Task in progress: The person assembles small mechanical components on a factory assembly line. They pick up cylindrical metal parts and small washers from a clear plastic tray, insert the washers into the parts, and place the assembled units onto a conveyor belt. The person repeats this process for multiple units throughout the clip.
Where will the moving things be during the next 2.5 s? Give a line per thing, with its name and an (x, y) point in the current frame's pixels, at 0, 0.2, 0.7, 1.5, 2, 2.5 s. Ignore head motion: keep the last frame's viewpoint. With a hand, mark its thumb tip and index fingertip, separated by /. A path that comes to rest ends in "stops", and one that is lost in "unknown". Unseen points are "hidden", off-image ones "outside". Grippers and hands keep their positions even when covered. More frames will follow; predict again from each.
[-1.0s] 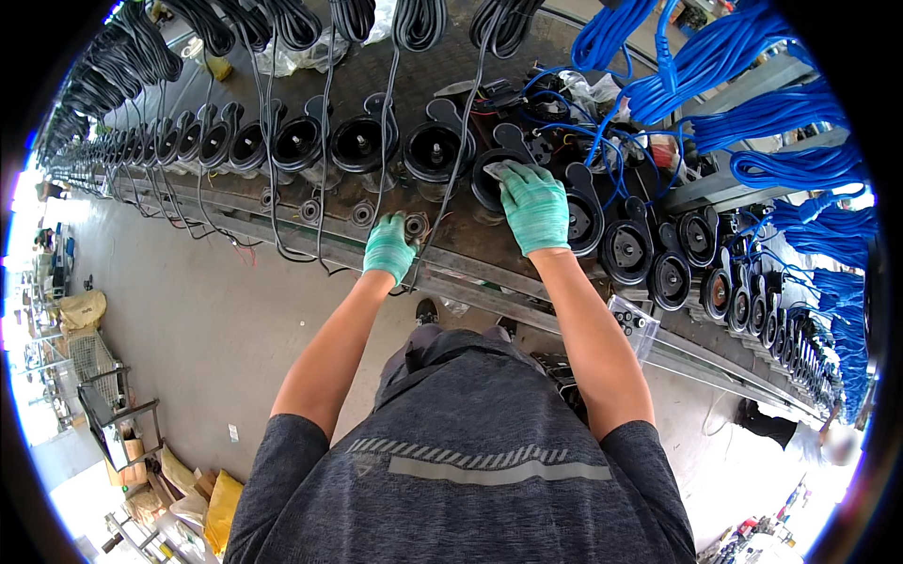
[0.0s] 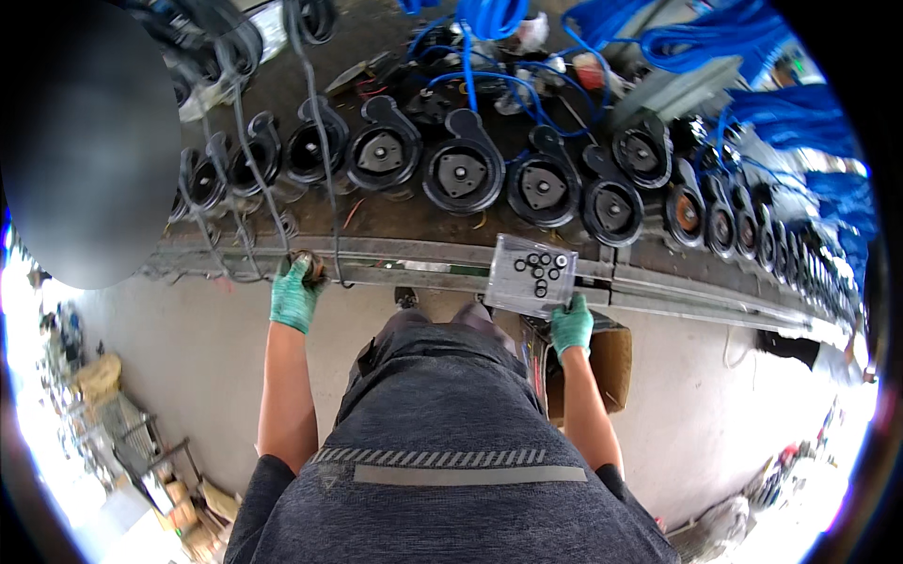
round metal bearing housing: (309, 266) (315, 286) (306, 266) (317, 266) (319, 268) (332, 270)
clear plastic tray of washers: (532, 276) (453, 263) (414, 238) (404, 237) stops
small white-faced washer: (562, 261) (480, 240) (447, 221) (324, 265) (321, 267) (333, 270)
left hand: (303, 257)/(305, 249) (297, 279)/(313, 272) (294, 261)/(308, 251) (305, 271)/(317, 243) (309, 272)/(321, 246) (325, 273)/(330, 248)
right hand: (559, 305)/(566, 296) (490, 286)/(498, 282) (431, 265)/(449, 253) (326, 266)/(335, 266) (329, 262)/(338, 256) (336, 266)/(348, 256)

